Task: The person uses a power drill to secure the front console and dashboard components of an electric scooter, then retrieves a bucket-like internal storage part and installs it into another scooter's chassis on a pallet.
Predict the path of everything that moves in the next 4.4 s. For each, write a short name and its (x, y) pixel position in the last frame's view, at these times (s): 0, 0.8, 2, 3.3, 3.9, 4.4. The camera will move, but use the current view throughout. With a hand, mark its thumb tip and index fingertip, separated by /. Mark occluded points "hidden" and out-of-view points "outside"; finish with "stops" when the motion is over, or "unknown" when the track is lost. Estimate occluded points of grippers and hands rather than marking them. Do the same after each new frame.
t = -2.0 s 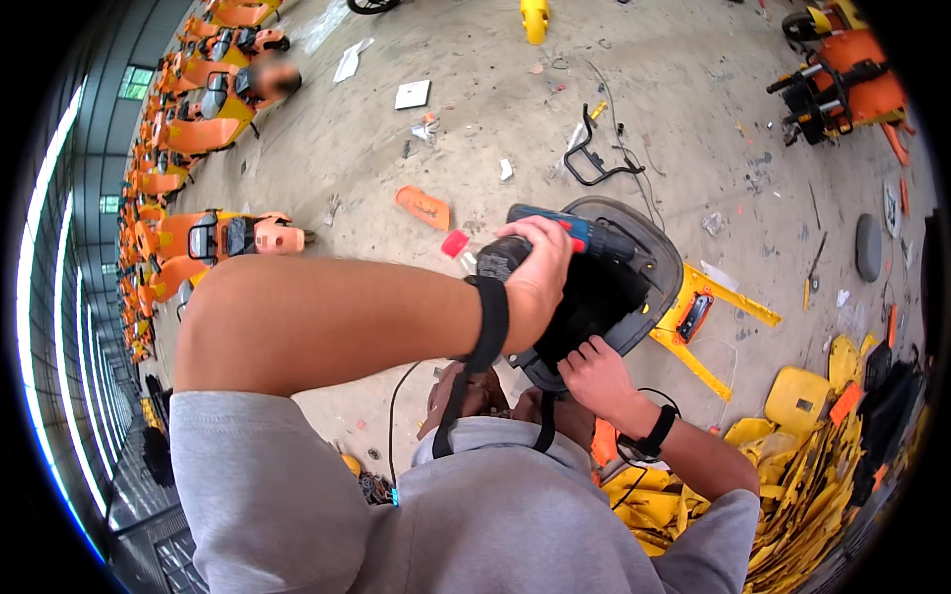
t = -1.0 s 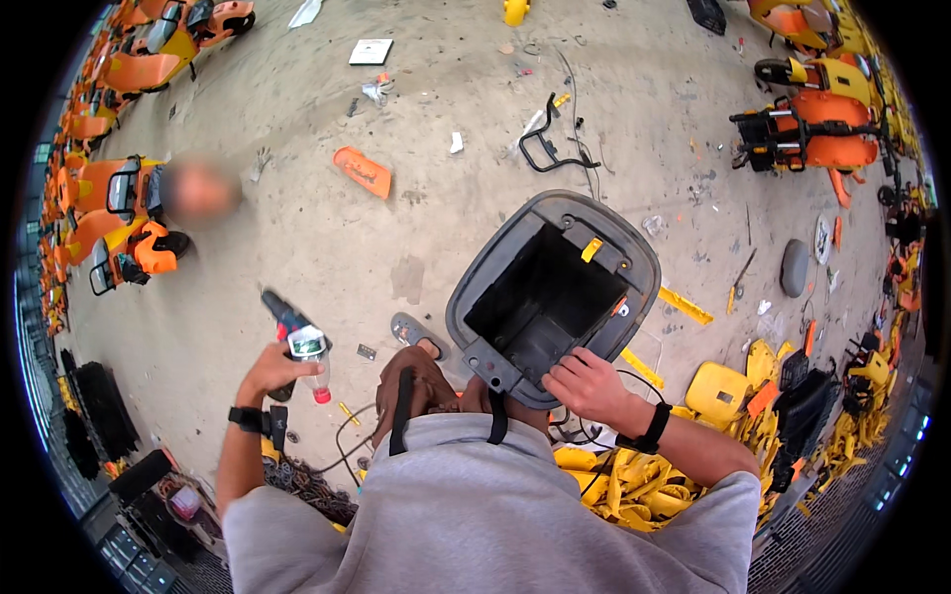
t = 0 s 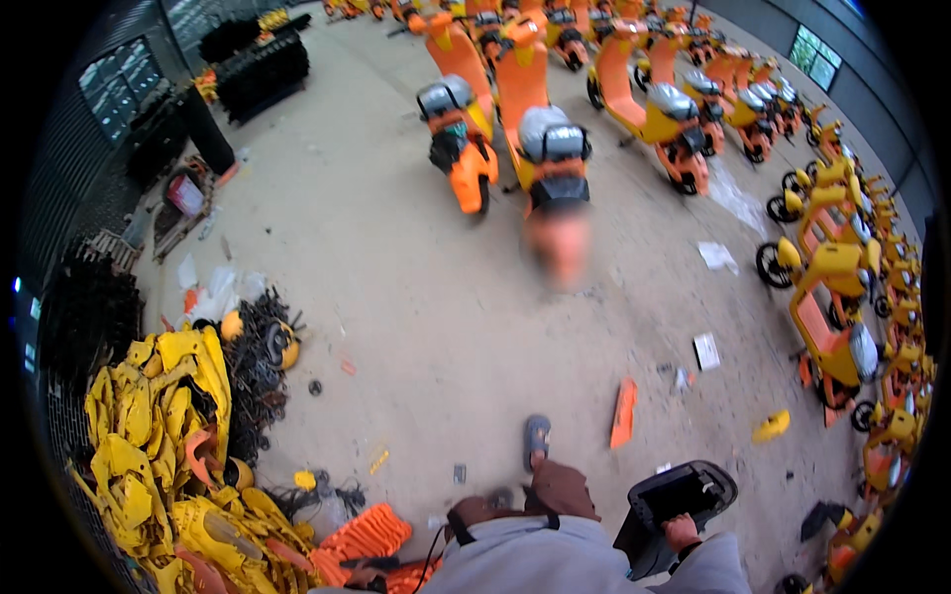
blue cordless power drill: (365, 465) (335, 377) (297, 140) (315, 70) (332, 57) (340, 50)
dark gray scooter storage bucket: (676, 502) (437, 233) (299, 109) (327, 57) (340, 37) (338, 36)
left hand: (393, 561)/(382, 549) (338, 381)/(338, 377) (300, 130)/(304, 136) (323, 62)/(324, 63) (332, 43)/(332, 45) (335, 39)/(334, 41)
right hand: (667, 530)/(664, 531) (463, 253)/(454, 253) (311, 93)/(305, 95) (321, 69)/(317, 74) (327, 55)/(327, 57) (340, 50)/(343, 51)

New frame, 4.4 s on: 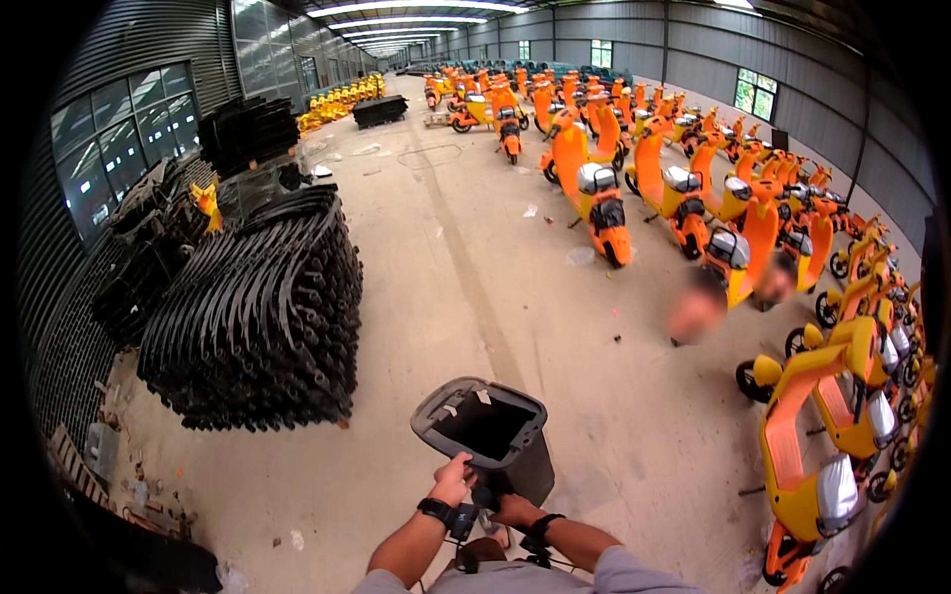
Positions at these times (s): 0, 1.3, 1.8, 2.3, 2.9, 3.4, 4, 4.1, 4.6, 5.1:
blue cordless power drill: (486, 496) hidden (509, 223) (485, 188) (457, 178) (447, 153) (437, 144) (436, 145) (441, 130) (444, 126)
dark gray scooter storage bucket: (484, 428) (396, 307) (390, 222) (379, 218) (363, 200) (365, 182) (370, 155) (371, 151) (380, 145) (388, 140)
left hand: (469, 455)/(466, 458) (397, 313)/(398, 312) (385, 230)/(383, 233) (380, 217)/(381, 223) (365, 201)/(367, 204) (361, 180)/(366, 183) (370, 156)/(370, 157) (371, 152)/(371, 153) (377, 144)/(378, 145) (387, 139)/(388, 141)
right hand: (490, 520)/(496, 499) (562, 280)/(572, 283) (510, 224)/(516, 230) (485, 189)/(491, 191) (453, 177)/(461, 181) (445, 152)/(450, 154) (434, 143)/(438, 145) (433, 144)/(437, 147) (438, 130)/(441, 131) (441, 126)/(444, 127)

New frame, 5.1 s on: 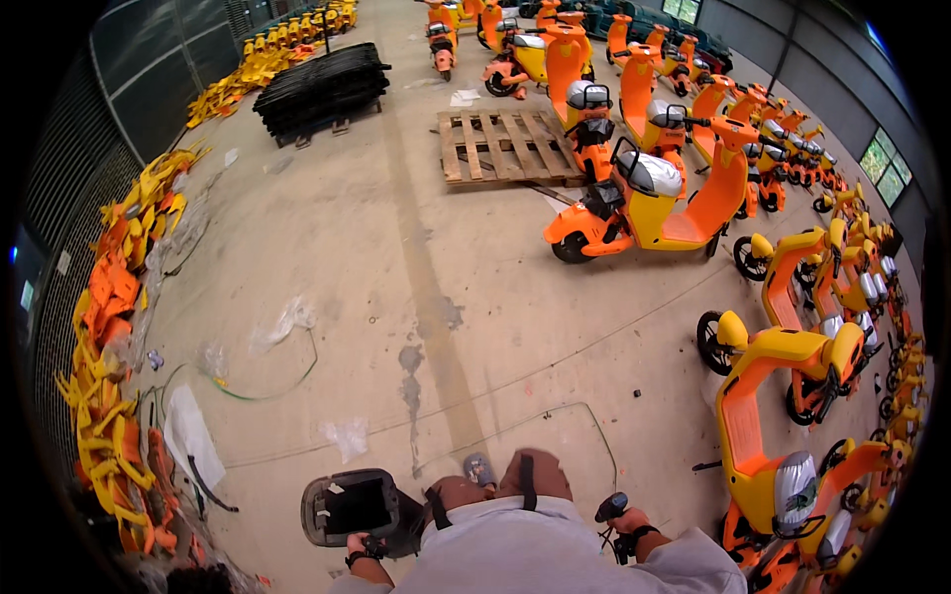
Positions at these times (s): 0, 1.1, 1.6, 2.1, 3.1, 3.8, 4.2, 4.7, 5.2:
blue cordless power drill: (612, 508) (576, 259) (554, 218) (569, 154) (560, 99) (571, 86) (581, 67) (583, 58) (573, 44)
dark gray scooter storage bucket: (355, 508) (382, 247) (394, 184) (425, 146) (443, 98) (486, 72) (506, 61) (508, 59) (523, 59)
left hand: (357, 533)/(363, 532) (371, 259)/(377, 263) (390, 191)/(390, 196) (418, 150)/(419, 152) (438, 98)/(436, 101) (479, 70)/(478, 74) (499, 60)/(499, 63) (502, 59)/(502, 62) (517, 60)/(517, 62)
right hand: (607, 523)/(617, 525) (568, 266)/(574, 275) (546, 218)/(554, 229) (564, 154)/(569, 163) (554, 98)/(559, 102) (567, 85)/(572, 88) (577, 66)/(579, 68) (576, 57)/(578, 59) (566, 44)/(569, 45)

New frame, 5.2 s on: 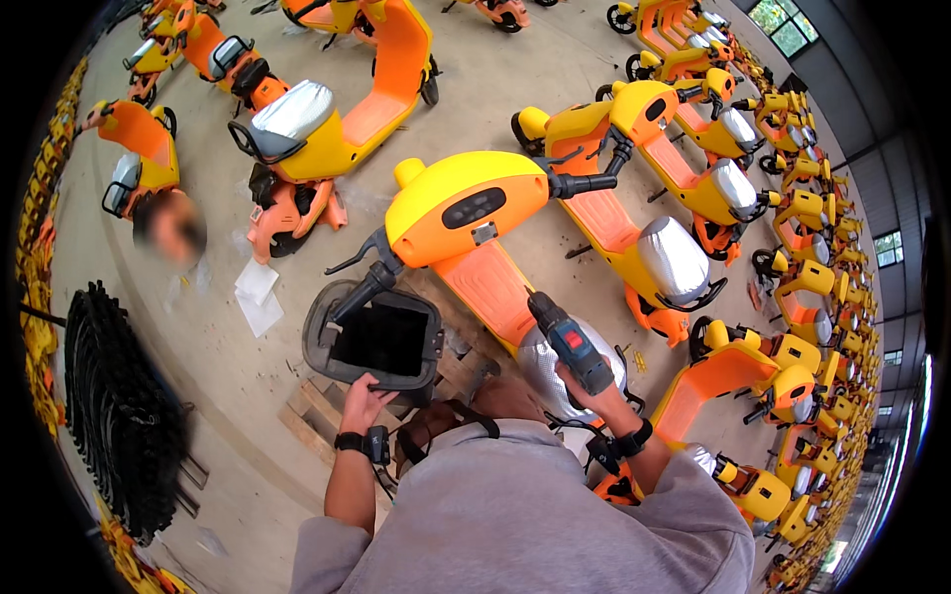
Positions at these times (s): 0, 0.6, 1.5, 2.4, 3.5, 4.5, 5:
blue cordless power drill: (572, 345) (536, 293) stops
dark gray scooter storage bucket: (374, 340) (374, 334) (373, 331) (382, 333) (394, 340) (402, 344) (397, 349)
left hand: (376, 379)/(379, 378) (372, 373)/(374, 371) (374, 371)/(376, 369) (382, 375)/(386, 372) (393, 381)/(397, 380) (399, 386)/(401, 385) (396, 389)/(400, 389)
right hand: (558, 372)/(561, 356) (528, 315)/(535, 295) (520, 309)/(531, 297) (521, 306)/(529, 295) (514, 308)/(521, 299) (514, 307)/(519, 293) (515, 304)/(520, 290)

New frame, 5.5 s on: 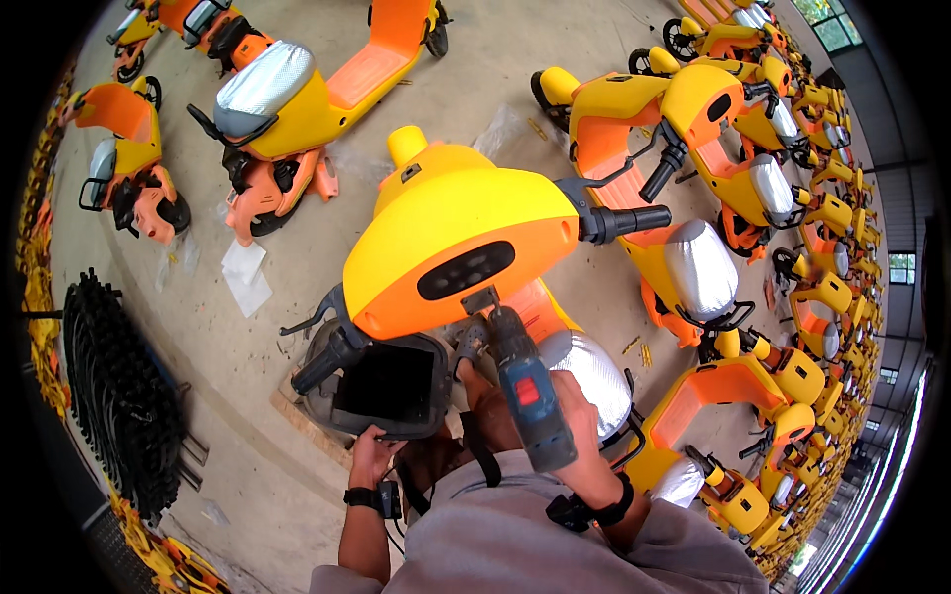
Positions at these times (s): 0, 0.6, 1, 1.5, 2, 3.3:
blue cordless power drill: (529, 394) (536, 431) (544, 443) (555, 457) (550, 445) (559, 386)
dark gray scooter storage bucket: (382, 383) (402, 422) (410, 430) (404, 427) (405, 425) (359, 386)
left hand: (382, 430)/(388, 426) (397, 445)/(399, 435) (400, 439)/(403, 429) (396, 437)/(398, 428) (398, 437)/(401, 425) (363, 434)/(370, 429)
right hand: (523, 412)/(534, 385) (541, 425)/(547, 399) (551, 438)/(555, 419) (557, 448)/(560, 430) (542, 440)/(550, 419) (537, 415)/(551, 394)

